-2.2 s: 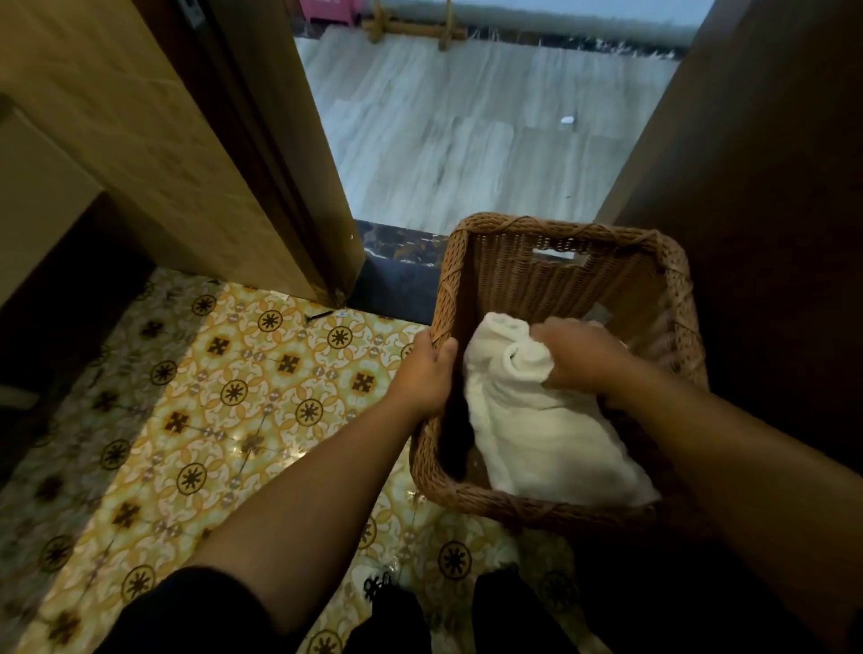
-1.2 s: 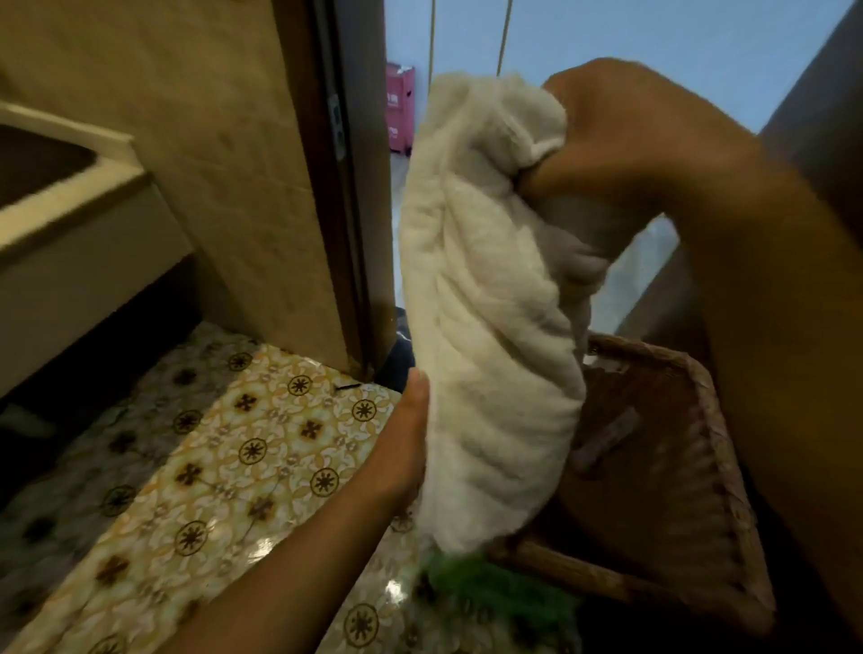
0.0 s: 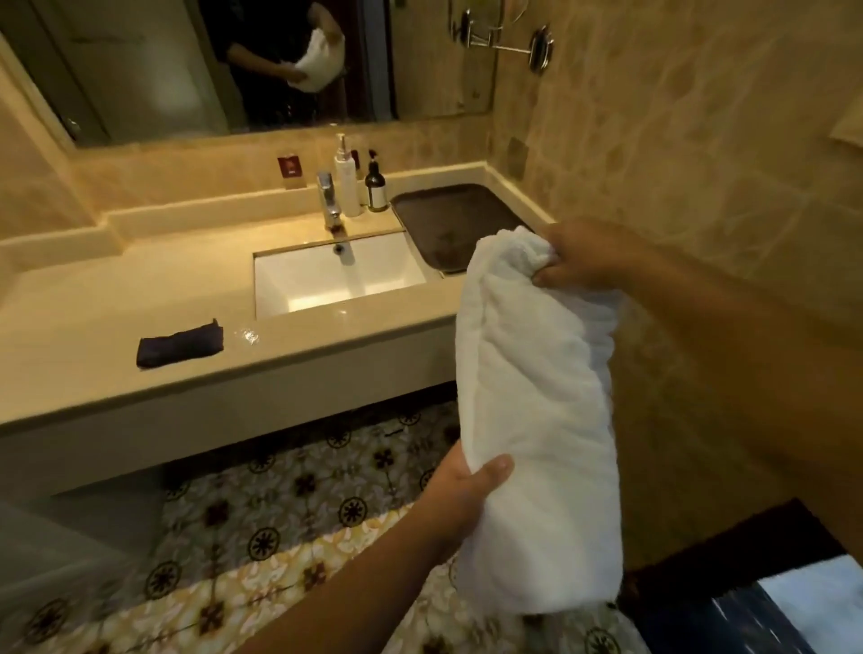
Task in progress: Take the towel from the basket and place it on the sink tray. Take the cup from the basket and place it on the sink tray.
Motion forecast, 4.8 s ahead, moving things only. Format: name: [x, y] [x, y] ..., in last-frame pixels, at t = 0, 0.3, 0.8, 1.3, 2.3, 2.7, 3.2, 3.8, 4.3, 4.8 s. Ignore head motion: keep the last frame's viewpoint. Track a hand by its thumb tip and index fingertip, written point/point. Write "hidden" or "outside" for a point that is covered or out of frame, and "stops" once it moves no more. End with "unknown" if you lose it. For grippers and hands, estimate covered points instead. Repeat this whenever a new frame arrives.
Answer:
white folded towel: [539, 421] [531, 311] [521, 223] [507, 230] [497, 226] [501, 231] [494, 219] stops
left hand: [508, 459]/[507, 432] [507, 322]/[508, 310] [503, 221]/[502, 221] [498, 218]/[492, 227] [508, 228]/[492, 210] [498, 225]/[485, 224] [485, 228]/[484, 225] [532, 311]/[539, 301] outside/[702, 639] outside
right hand: [531, 283]/[540, 265] [512, 205]/[522, 192] [499, 146]/[504, 138] [472, 182]/[471, 177] [473, 193]/[476, 189] [476, 195]/[478, 192] [505, 222]/[509, 214] [540, 328]/[569, 315] outside outside

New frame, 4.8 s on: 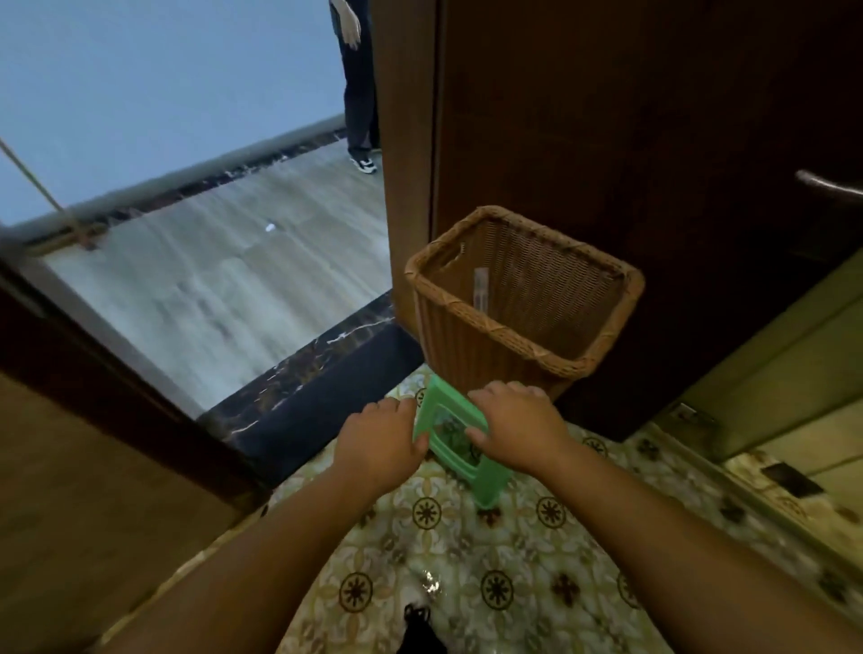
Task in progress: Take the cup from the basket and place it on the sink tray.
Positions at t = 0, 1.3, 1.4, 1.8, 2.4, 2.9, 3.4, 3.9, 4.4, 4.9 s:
clear plastic cup: hidden [459, 326] [459, 326] [456, 332] [475, 305] [490, 272] outside outside hidden hidden
clear plastic cup: hidden [486, 311] [486, 311] [479, 319] [503, 288] [523, 241] [333, 512] outside outside hidden
wrapped toothbrush packet: [480, 290] [480, 290] [480, 290] [481, 295] [503, 262] [522, 204] [301, 481] outside hidden hidden
left hand: [428, 429]/[415, 405] [470, 324]/[456, 335] [469, 328]/[444, 340] [474, 332]/[436, 344] [492, 304]/[450, 315] [516, 275]/[450, 279] [316, 651]/outside outside unknown
right hand: [464, 426]/[471, 393] [494, 313]/[491, 304] [485, 316]/[487, 302] [475, 334]/[484, 303] [501, 303]/[503, 272] [534, 265]/[509, 218] [368, 560]/[291, 488] outside outside unknown

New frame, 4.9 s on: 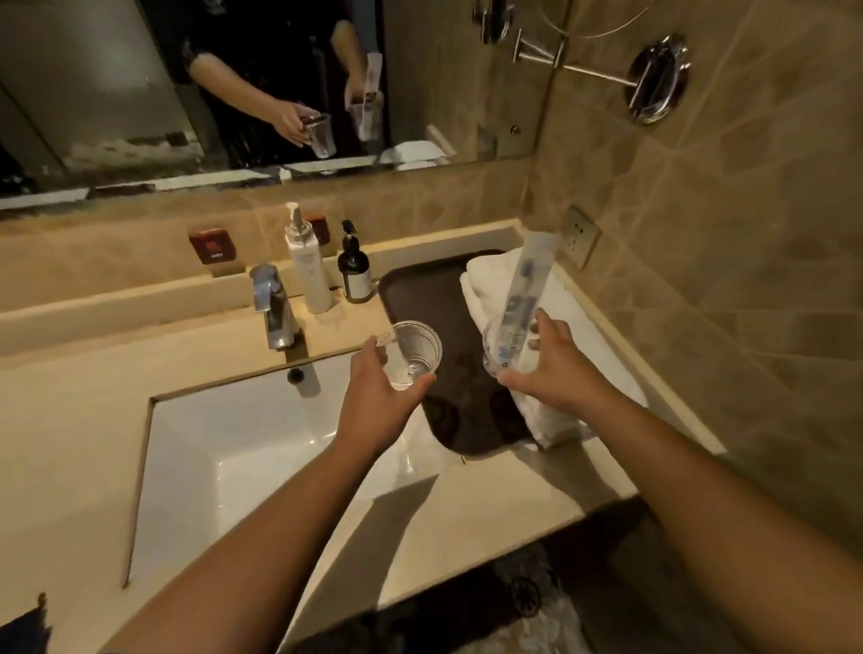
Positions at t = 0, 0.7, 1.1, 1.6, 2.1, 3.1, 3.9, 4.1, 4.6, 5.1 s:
clear plastic cup: [411, 355] [411, 292] stops
clear plastic cup: [507, 349] [454, 286] stops
wrapped toothbrush packet: [522, 302] [452, 252] [453, 256] [453, 258] [453, 261] [460, 338] [462, 388] [462, 388] [463, 386] [456, 366]
left hand: [435, 371]/[379, 331] [430, 300]/[388, 281] [430, 306]/[389, 285] [430, 307]/[389, 281] [429, 301]/[390, 282] [460, 357]/[465, 373] [469, 403]/[465, 400] [474, 404]/[463, 399] [474, 411]/[455, 383] [412, 404]/[394, 375]
right hand: [492, 374]/[524, 309] [451, 298]/[456, 258] [451, 300]/[455, 261] [451, 302]/[461, 259] [449, 251]/[450, 253] [456, 314]/[463, 324] [456, 363]/[466, 365] [455, 362]/[464, 358] [459, 353]/[465, 352] [436, 399]/[435, 366]

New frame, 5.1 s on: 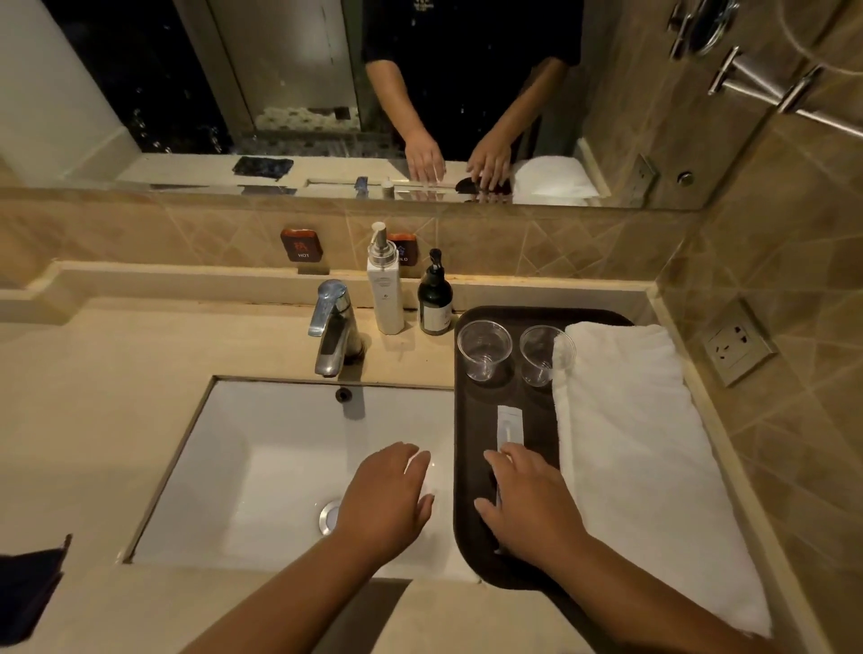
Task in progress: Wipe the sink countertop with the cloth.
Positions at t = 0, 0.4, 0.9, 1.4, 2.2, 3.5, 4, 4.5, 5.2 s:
dark folded cloth: [24, 591] [24, 591] [24, 591] [24, 591] outside outside [74, 418] [181, 328] outside
left hand: [438, 489]/[431, 445] [416, 507]/[402, 459] [294, 532]/[282, 498] outside outside outside outside outside outside
right hand: [468, 494]/[482, 448] [445, 520]/[468, 459] [347, 535]/[364, 473] outside outside outside [25, 396]/[14, 401] [147, 338]/[155, 321] outside

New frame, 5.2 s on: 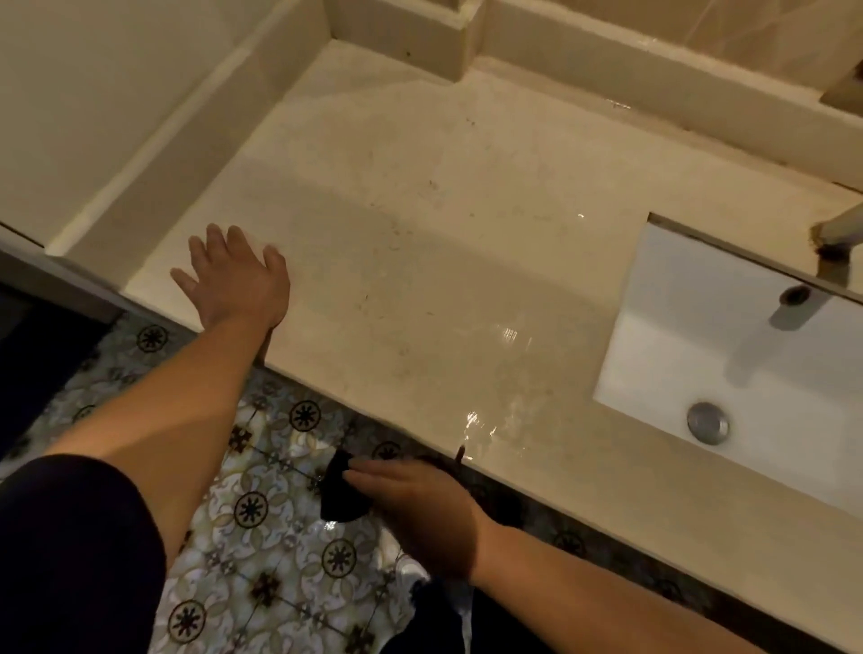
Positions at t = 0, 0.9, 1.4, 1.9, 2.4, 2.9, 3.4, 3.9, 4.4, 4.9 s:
dark folded cloth: [357, 488] [598, 144] [494, 391] [403, 515] [503, 430] [571, 475] [542, 495] [525, 337] [495, 299] [472, 333]
left hand: [267, 249]/[228, 232] [266, 252]/[232, 247] [267, 250]/[227, 232] [268, 250]/[229, 234] [268, 251]/[230, 236] [559, 389]/[550, 299] [482, 451]/[484, 440] [457, 322]/[467, 314] [439, 291]/[446, 295] [433, 361]/[445, 318]
right hand: [381, 498]/[349, 468] [591, 153]/[594, 131] [492, 429]/[469, 388] [423, 518]/[400, 477] [494, 411]/[454, 374] [585, 439]/[551, 411] [619, 496]/[593, 475] [587, 352]/[571, 347] [523, 335]/[521, 335] [493, 361]/[503, 339]

